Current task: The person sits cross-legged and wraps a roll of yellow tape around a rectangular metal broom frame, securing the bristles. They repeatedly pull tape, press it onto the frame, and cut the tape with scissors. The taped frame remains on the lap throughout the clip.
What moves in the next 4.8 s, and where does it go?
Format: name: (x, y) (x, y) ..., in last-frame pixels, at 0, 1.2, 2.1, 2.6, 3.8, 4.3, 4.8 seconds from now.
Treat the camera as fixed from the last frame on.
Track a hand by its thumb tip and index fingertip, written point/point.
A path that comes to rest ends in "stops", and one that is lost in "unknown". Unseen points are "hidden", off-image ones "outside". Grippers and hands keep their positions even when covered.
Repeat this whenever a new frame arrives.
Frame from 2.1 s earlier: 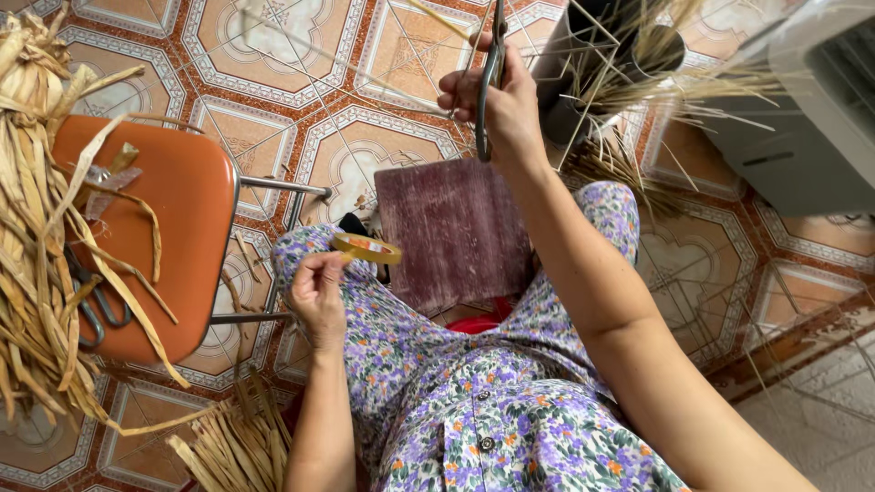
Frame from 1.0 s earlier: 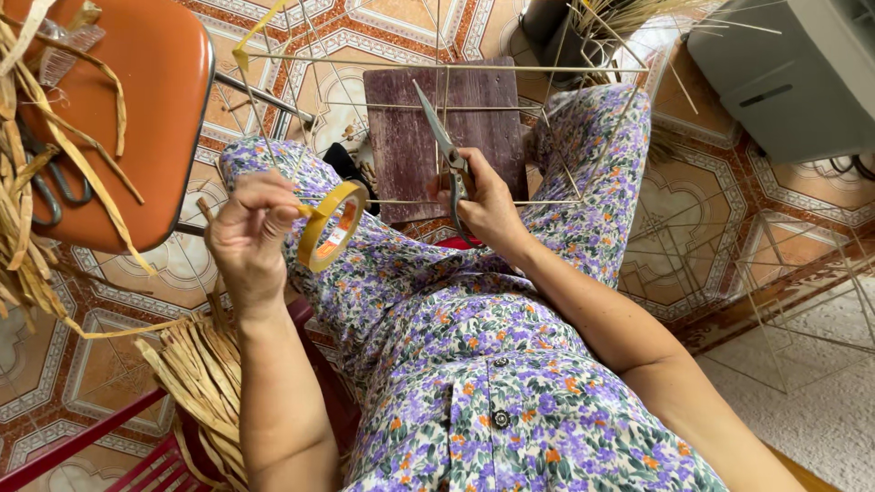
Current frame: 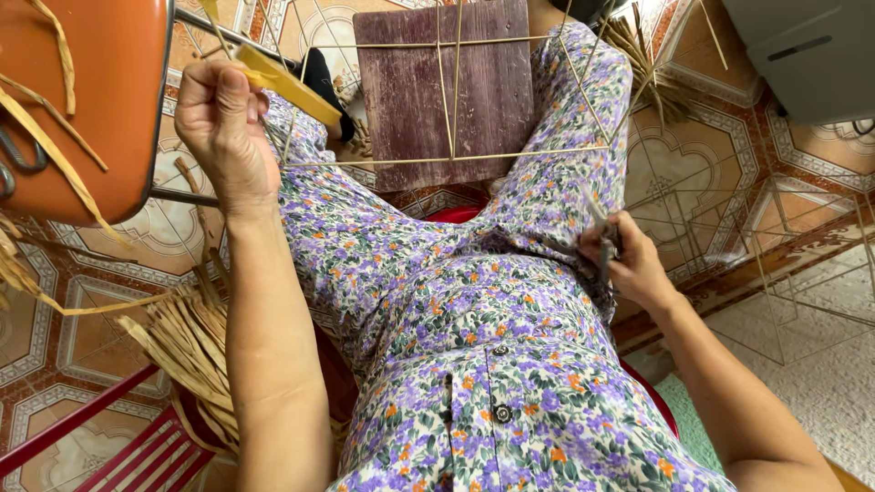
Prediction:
roll of yellow tape: (288, 86) (292, 74) (342, 159) (377, 173) (364, 191) (349, 182) (395, 223)
metal scissors with dark loop handles: (604, 239) (382, 259) outside (198, 36) (70, 58) stops
rectangular metal wire frame: (444, 61) (444, 61) (445, 46) (464, 22) (500, 65) (485, 55) (465, 43)
left hand: (231, 72)/(238, 82) (248, 38)/(261, 48) (330, 165)/(334, 160) (373, 173)/(370, 171) (334, 190)/(338, 186) (325, 191)/(323, 191) (364, 244)/(365, 239)
right hand: (587, 246)/(595, 231) (415, 271)/(385, 267) (545, 40)/outside (224, 48)/(188, 5) (611, 93)/(615, 92) (634, 32)/(629, 21) (429, 295)/(402, 248)

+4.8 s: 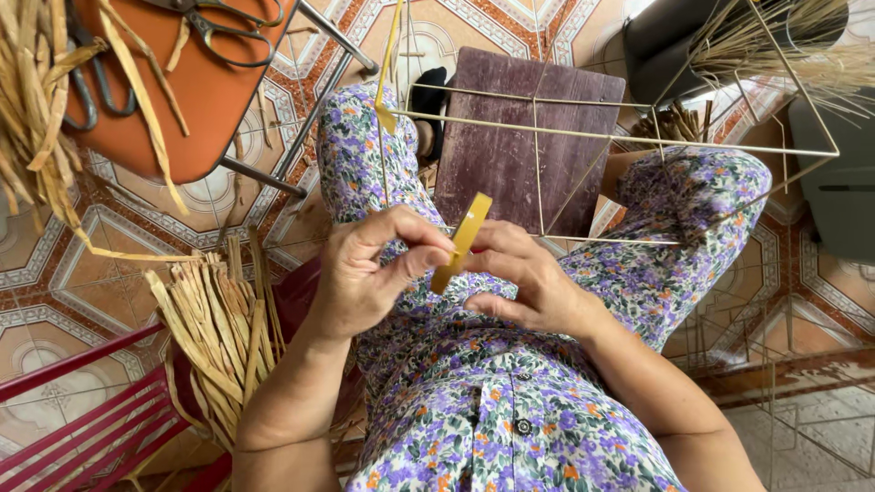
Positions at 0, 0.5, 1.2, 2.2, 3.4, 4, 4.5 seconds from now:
roll of yellow tape: (462, 242) (467, 191) (485, 136) outside (757, 143) (746, 136) (740, 127)
rectangular metal wire frame: (574, 109) (574, 109) (566, 93) (561, 91) (556, 82) (545, 85) (543, 76)
left hand: (443, 256)/(441, 251) (453, 225)/(449, 214) (364, 88)/(366, 80) (371, 99)/(391, 101) (462, 117)/(464, 101) (577, 109)/(591, 96) (706, 145)/(720, 110)
right hand: (466, 312)/(455, 264) (435, 277)/(430, 206) (512, 158)/(502, 163) (802, 179)/(798, 166) (773, 139)/(771, 124) (753, 126)/(761, 121) (758, 121)/(766, 107)

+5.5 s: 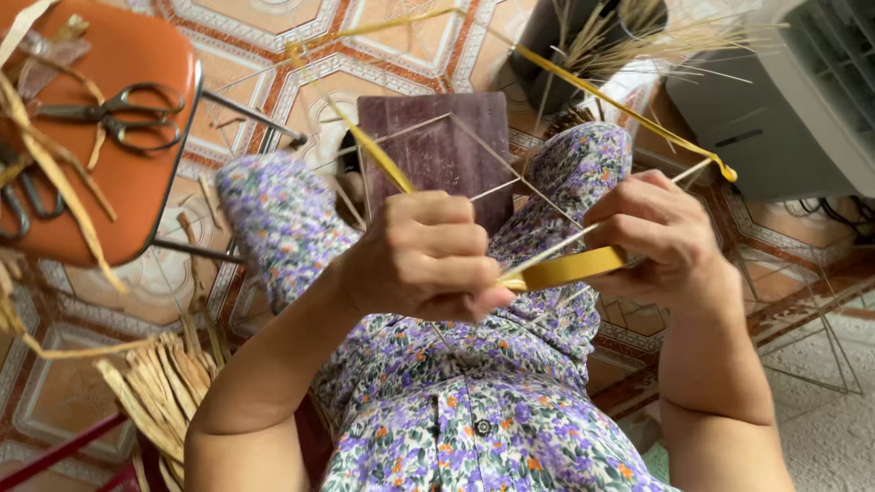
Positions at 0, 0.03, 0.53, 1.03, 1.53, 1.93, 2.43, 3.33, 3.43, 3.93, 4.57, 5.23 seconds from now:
roll of yellow tape: (569, 267) (554, 268) (430, 337) (708, 212) (714, 242) (664, 199) (609, 188) (568, 192) (561, 186) (465, 177) (422, 204) (414, 227)
rectangular metal wire frame: (492, 157) (483, 158) (416, 188) (431, 191) (441, 185) (440, 185) (432, 183) (419, 162) (416, 159) (456, 183) (426, 204) (428, 201)
left hand: (514, 292)/(467, 280) (496, 288)/(453, 279) (363, 312)/(356, 285) (363, 296)/(358, 292) (351, 295)/(347, 292) (349, 294)/(345, 293) (376, 300)/(387, 276) (601, 209)/(583, 197) (594, 208)/(574, 200) (413, 230)/(405, 242) (373, 243)/(334, 237) (385, 250)/(356, 236)
right hand: (572, 271)/(589, 243) (559, 270)/(577, 244) (453, 407)/(468, 346) (691, 259)/(700, 218) (692, 270)/(704, 225) (654, 217)/(667, 191) (597, 218)/(584, 203) (593, 234)/(595, 195) (584, 229)/(580, 210) (461, 236)/(476, 184) (430, 254)/(431, 204) (382, 258)/(379, 192)

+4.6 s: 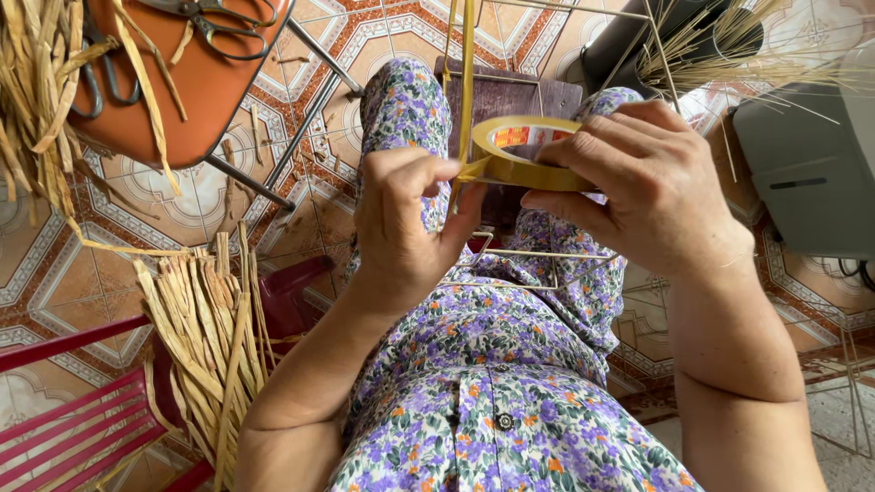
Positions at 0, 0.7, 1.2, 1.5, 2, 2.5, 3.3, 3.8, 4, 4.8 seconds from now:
roll of yellow tape: (539, 152) (580, 149) (576, 159) (588, 152) (632, 191) (825, 217) (728, 185) (681, 226) (646, 239) (505, 189)
rectangular metal wire frame: (547, 150) (550, 148) (547, 151) (548, 150) (556, 151) (566, 145) (567, 144) (559, 137) (552, 136) (547, 162)
left hand: (476, 183)/(448, 164) (484, 192)/(472, 167) (500, 195)/(497, 181) (496, 184)/(478, 158) (499, 191)/(490, 170) (490, 192)/(480, 181) (494, 199)/(489, 185) (660, 222)/(670, 198) (690, 213)/(678, 199) (411, 196)/(420, 227)
right hand: (529, 206)/(550, 153) (534, 176)/(554, 105) (526, 172)/(539, 122) (536, 172)/(538, 121) (620, 212)/(618, 176) (770, 264)/(791, 208) (697, 218)/(696, 189) (663, 241)/(710, 192) (620, 264)/(645, 229) (540, 215)/(530, 177)

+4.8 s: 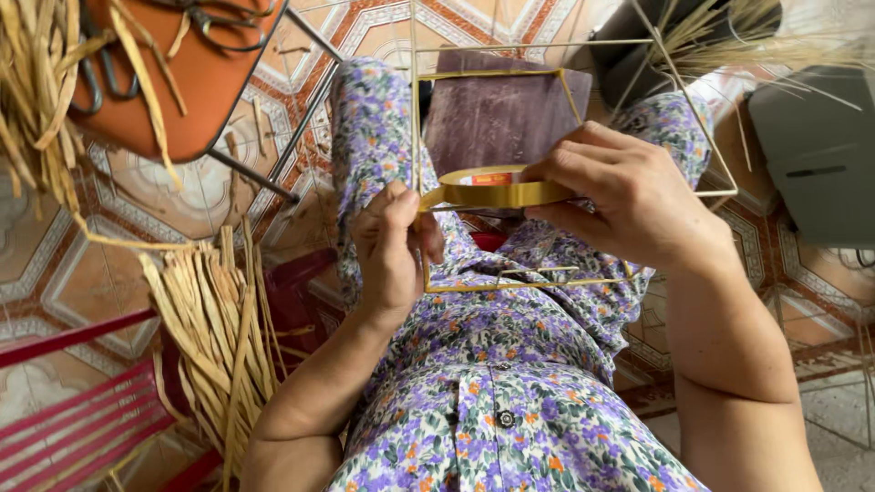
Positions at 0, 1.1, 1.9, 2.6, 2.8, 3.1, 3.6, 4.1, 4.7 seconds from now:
roll of yellow tape: (503, 186) (801, 180) (792, 180) (735, 174) (720, 178) (713, 177) (714, 174) (614, 227) (484, 154)
rectangular metal wire frame: (547, 157) (528, 161) (537, 158) (533, 153) (535, 151) (532, 149) (533, 140) (521, 173) (573, 89)
left hand: (407, 193)/(416, 225) (414, 217)/(396, 211) (397, 237)/(387, 217) (536, 199)/(513, 181) (532, 214)/(509, 212) (578, 221)/(595, 168) (701, 191)/(707, 171) (613, 292)/(565, 277) (416, 127)/(424, 118)
right hand: (539, 212)/(529, 174) (720, 218)/(714, 161) (763, 207)/(791, 175) (730, 200)/(753, 172) (727, 201)/(746, 174) (721, 202)/(736, 175) (729, 201)/(747, 184) (658, 275)/(677, 210) (490, 167)/(520, 152)

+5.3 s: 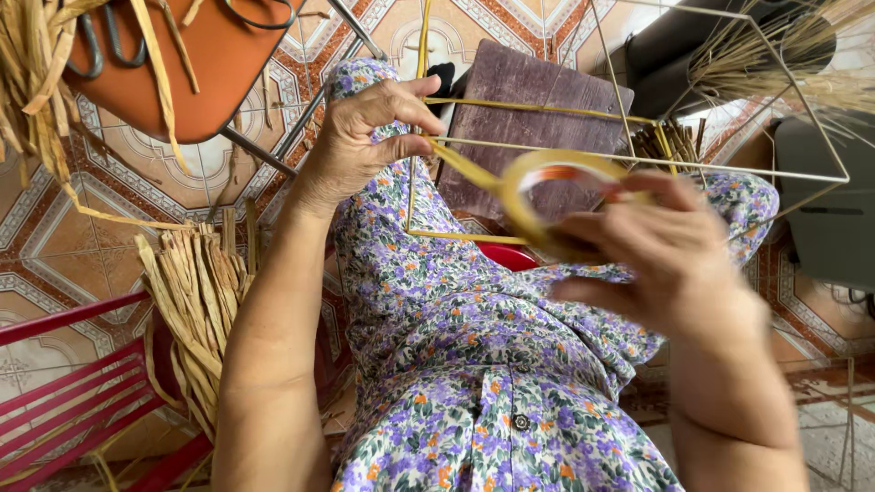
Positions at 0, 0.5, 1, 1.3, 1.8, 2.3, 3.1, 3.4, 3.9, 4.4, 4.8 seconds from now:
roll of yellow tape: (571, 205) (858, 210) (850, 176) (837, 171) (802, 179) (793, 180) (816, 238) (724, 303) (544, 327) outside (851, 299)
rectangular metal wire frame: (588, 123) (576, 141) (577, 138) (582, 136) (566, 119) (576, 122) (602, 147) (694, 216) (601, 221) (593, 218) (597, 209)
left hand: (431, 153)/(435, 129) (414, 145)/(409, 141) (402, 134)/(400, 141) (411, 134)/(410, 115) (580, 153)/(576, 143) (652, 148)/(685, 137) (833, 305)/(788, 270) (665, 372)/(635, 302) (460, 302)/(466, 277) (459, 285)/(454, 275) (447, 280)/(442, 276)
right hand: (559, 300)/(579, 236) (854, 229)/outside (847, 183)/(851, 187) (836, 172)/(842, 160) (779, 168)/(784, 157) (778, 169)/(783, 159) (819, 255)/(851, 250) (725, 278)/(767, 284) (554, 352)/(587, 331) (802, 376)/(841, 341) (788, 331)/(841, 302)

